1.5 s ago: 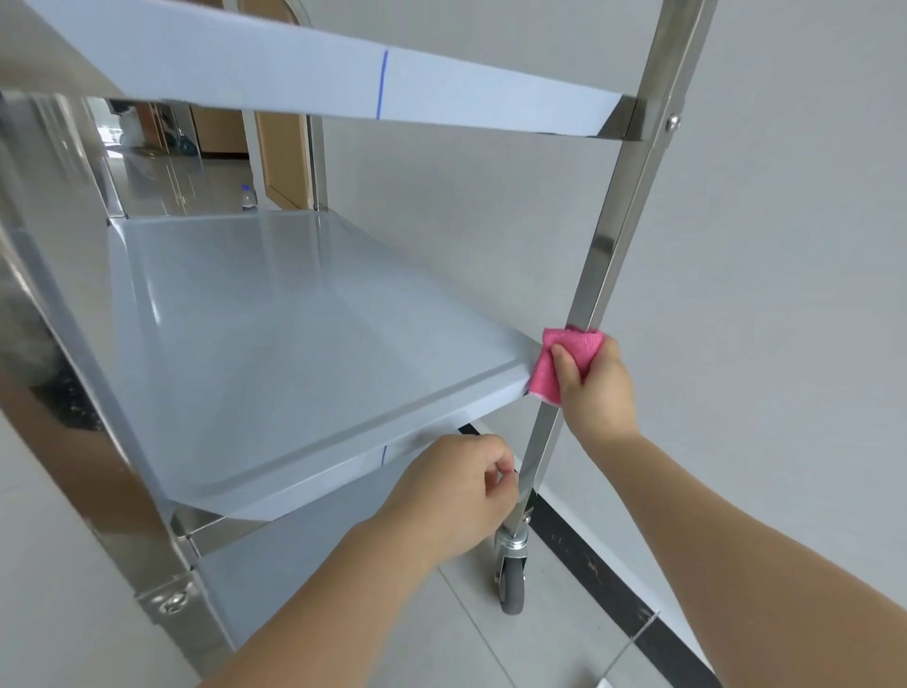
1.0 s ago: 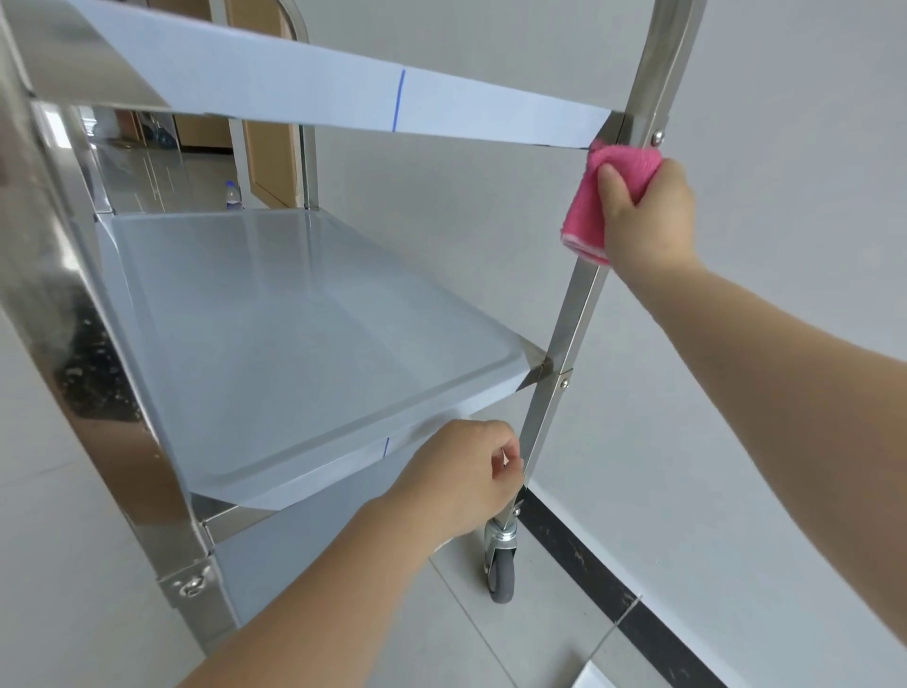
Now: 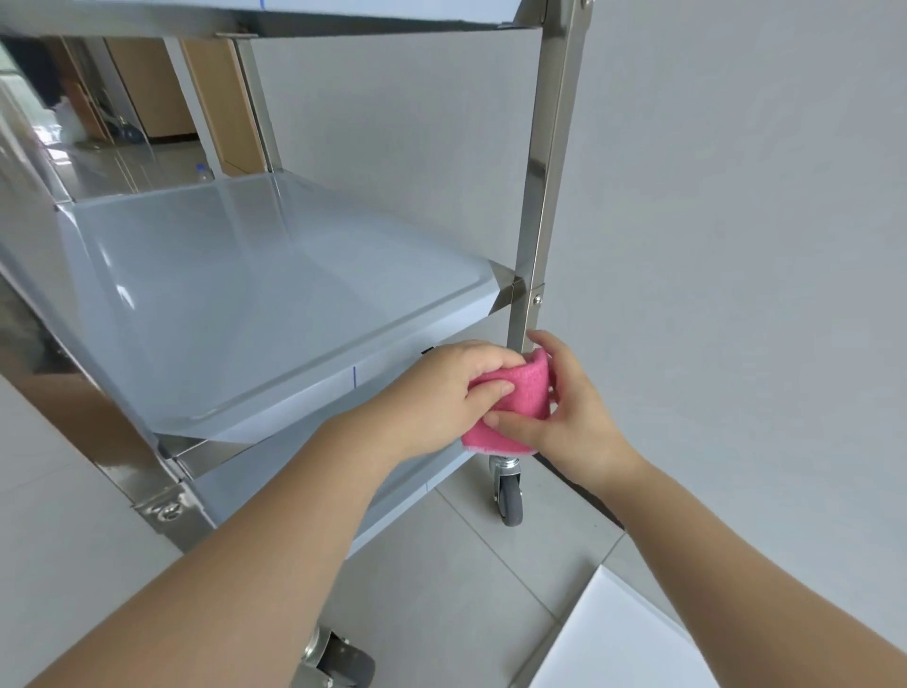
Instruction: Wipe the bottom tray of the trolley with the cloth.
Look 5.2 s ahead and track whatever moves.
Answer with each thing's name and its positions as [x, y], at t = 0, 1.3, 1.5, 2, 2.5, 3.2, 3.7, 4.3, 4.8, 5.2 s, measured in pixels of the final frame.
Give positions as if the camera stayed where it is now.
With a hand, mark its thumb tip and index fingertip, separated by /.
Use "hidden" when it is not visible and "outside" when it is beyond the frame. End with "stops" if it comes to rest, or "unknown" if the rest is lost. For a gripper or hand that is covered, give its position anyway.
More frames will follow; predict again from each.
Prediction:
pink cloth: [513, 404] [495, 303] [494, 303] [431, 340] [335, 395] [290, 415] [432, 331] [505, 306] [548, 308] outside
left hand: [510, 383]/[529, 363] [350, 487]/[377, 469] [345, 534]/[369, 519] [349, 611]/[361, 597] [296, 651]/[318, 627] [325, 635]/[343, 620] [350, 590]/[366, 585] [420, 538]/[442, 523] [497, 365]/[510, 323] outside
right hand: [485, 417]/[518, 342] [459, 310]/[507, 296] [462, 316]/[504, 298] [390, 369]/[434, 334] [299, 447]/[319, 391] [319, 454]/[259, 422] [439, 376]/[420, 326] [528, 311]/[504, 291] [585, 301]/[574, 290] outside

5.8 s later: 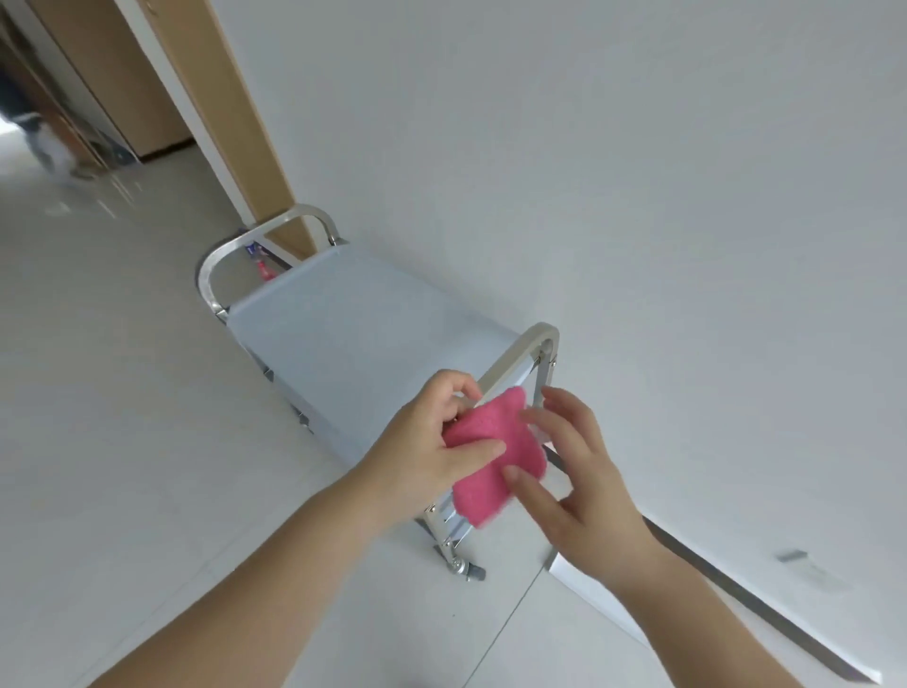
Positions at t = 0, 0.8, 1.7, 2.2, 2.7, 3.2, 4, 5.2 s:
pink cloth: [493, 454] [71, 507] [240, 490] [323, 517] [407, 517] [413, 514] [433, 521] [496, 462]
left hand: [503, 447]/[487, 403] [21, 512]/[33, 487] [218, 471]/[232, 459] [306, 492]/[320, 489] [399, 485]/[406, 479] [394, 491]/[402, 488] [383, 490]/[392, 488] [383, 489]/[394, 484]
right hand: [510, 468]/[512, 413] [128, 502]/[81, 511] [274, 508]/[260, 505] [349, 534]/[341, 531] [429, 535]/[434, 524] [409, 520]/[412, 505] [429, 514]/[435, 497] [485, 454]/[495, 443]

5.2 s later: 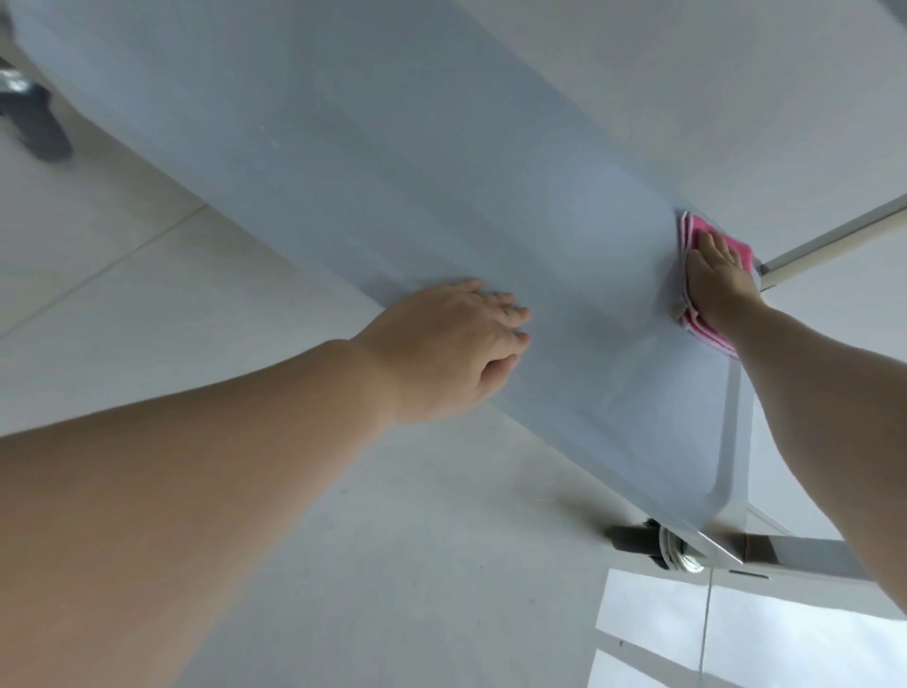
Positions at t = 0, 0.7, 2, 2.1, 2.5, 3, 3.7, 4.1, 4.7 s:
pink cloth: [716, 281] [598, 338] [594, 287] [606, 277] [643, 228] [617, 197] [465, 261] [414, 240] [486, 138]
left hand: [520, 342]/[537, 326] [498, 391]/[517, 326] [360, 296]/[381, 274] [359, 290]/[386, 269] [334, 260]/[365, 246] [321, 258]/[365, 243] [325, 251]/[362, 234] [225, 175]/[250, 169] [197, 146]/[219, 110]
right hand: [695, 261]/[699, 239] [574, 316]/[584, 272] [573, 273]/[584, 232] [587, 257]/[597, 221] [616, 205]/[626, 179] [585, 188]/[595, 154] [439, 240]/[445, 188] [395, 231]/[391, 170] [474, 136]/[476, 99]

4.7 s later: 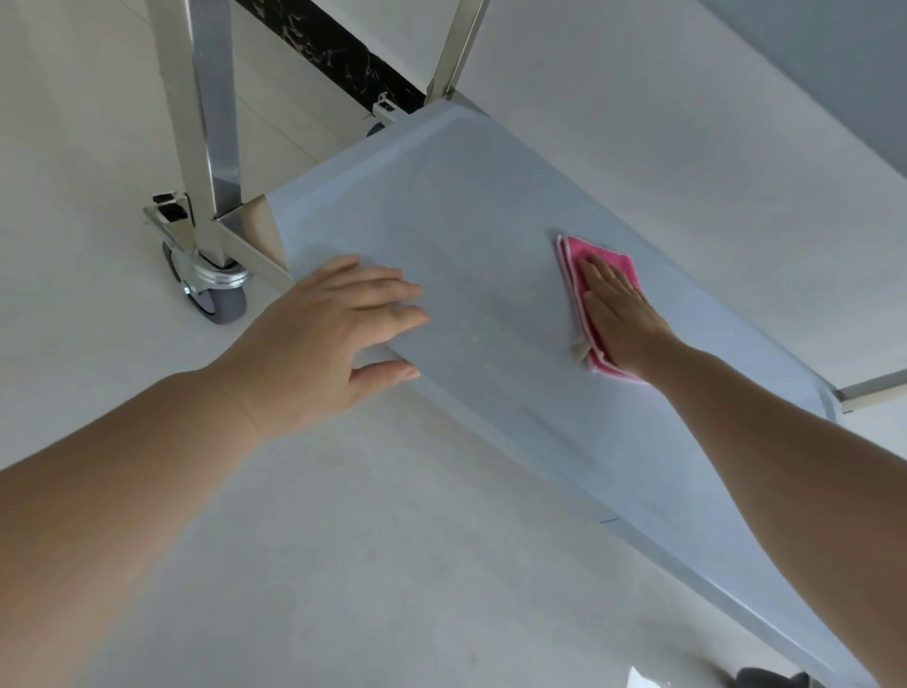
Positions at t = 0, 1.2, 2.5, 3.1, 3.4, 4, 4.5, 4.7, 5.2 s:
pink cloth: [602, 302] [515, 328] [495, 195] [489, 145] [464, 152] [416, 195] [326, 272] [336, 290] [459, 372]
left hand: [419, 364]/[419, 316] [376, 348]/[382, 314] [323, 298]/[335, 269] [326, 305]/[337, 271] [323, 303]/[335, 270] [253, 334]/[287, 296] [169, 375]/[228, 331] [176, 371]/[239, 330] [307, 362]/[361, 332]
right hand: [594, 302]/[591, 268] [490, 321]/[494, 271] [474, 210]/[470, 159] [467, 140]/[466, 115] [441, 182]/[436, 128] [392, 221]/[381, 156] [287, 280]/[263, 211] [306, 302]/[279, 228] [485, 390]/[468, 305]

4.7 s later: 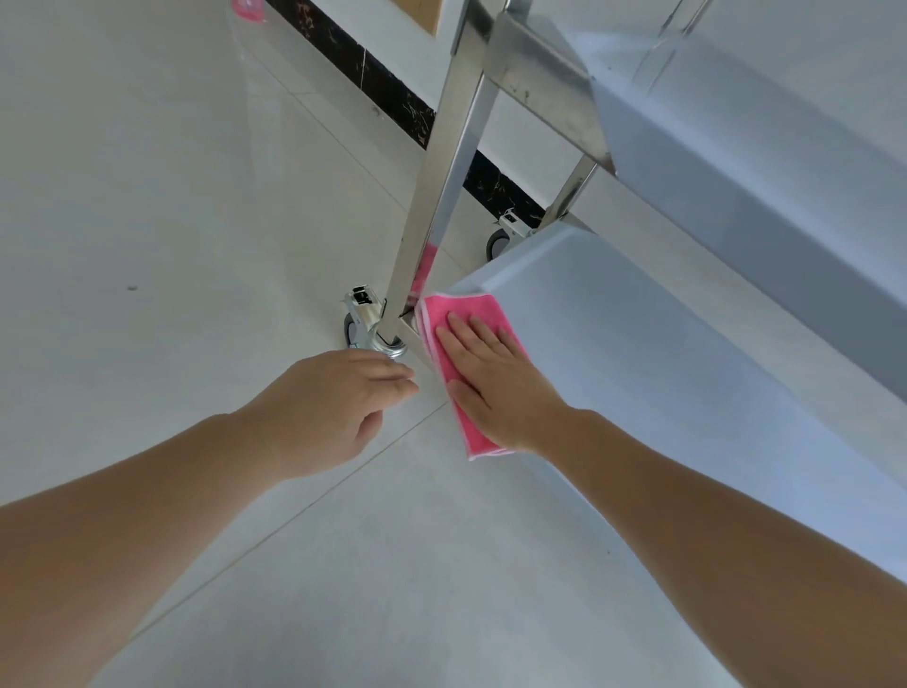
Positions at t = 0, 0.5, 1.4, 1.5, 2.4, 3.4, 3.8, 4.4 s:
pink cloth: [471, 369] [557, 448] [258, 247] hidden hidden hidden hidden outside
left hand: [367, 413]/[410, 391] [451, 422]/[492, 406] [90, 177]/[129, 238] unknown
right hand: [449, 375]/[439, 321] [576, 466]/[570, 396] [339, 214]/[281, 227] unknown

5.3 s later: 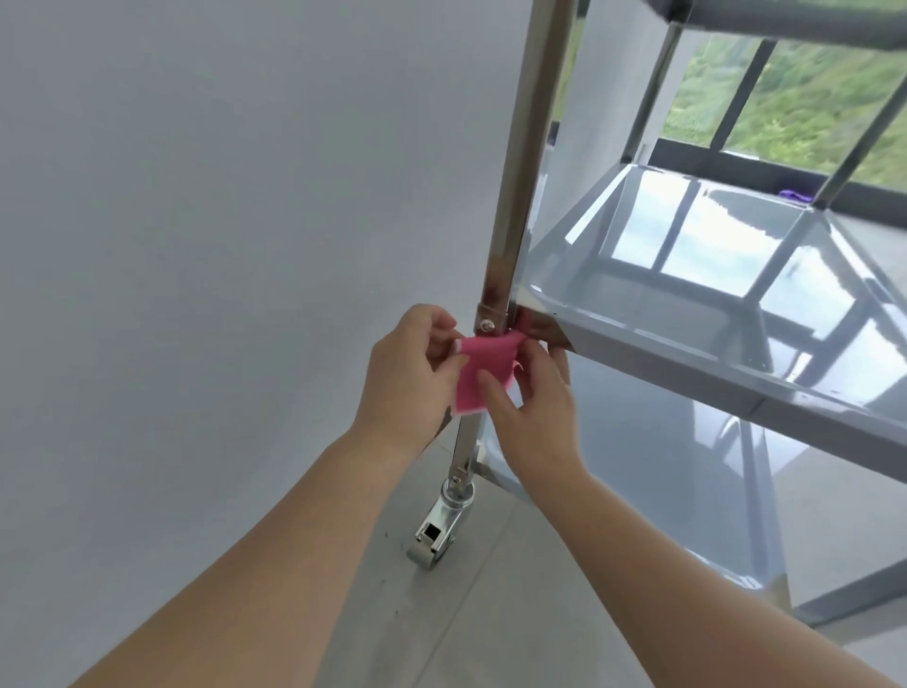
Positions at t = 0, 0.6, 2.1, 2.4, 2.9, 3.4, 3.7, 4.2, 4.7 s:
pink cloth: [485, 369] [484, 362] [510, 403] [592, 465] [759, 598] outside outside [858, 619] [865, 618]
left hand: [460, 349]/[459, 324] [420, 426]/[431, 423] [418, 503]/[431, 503] [504, 524]/[514, 525] [633, 551]/[648, 556] [709, 567]/[724, 572] [669, 569]/[685, 577] [680, 561]/[691, 563] [688, 580]/[699, 584]
right hand: [482, 374]/[501, 342] [464, 352]/[488, 339] [492, 399]/[511, 372] [575, 459]/[605, 428] [744, 595]/[762, 556] outside outside [824, 594]/[872, 588] [840, 581]/[875, 590]

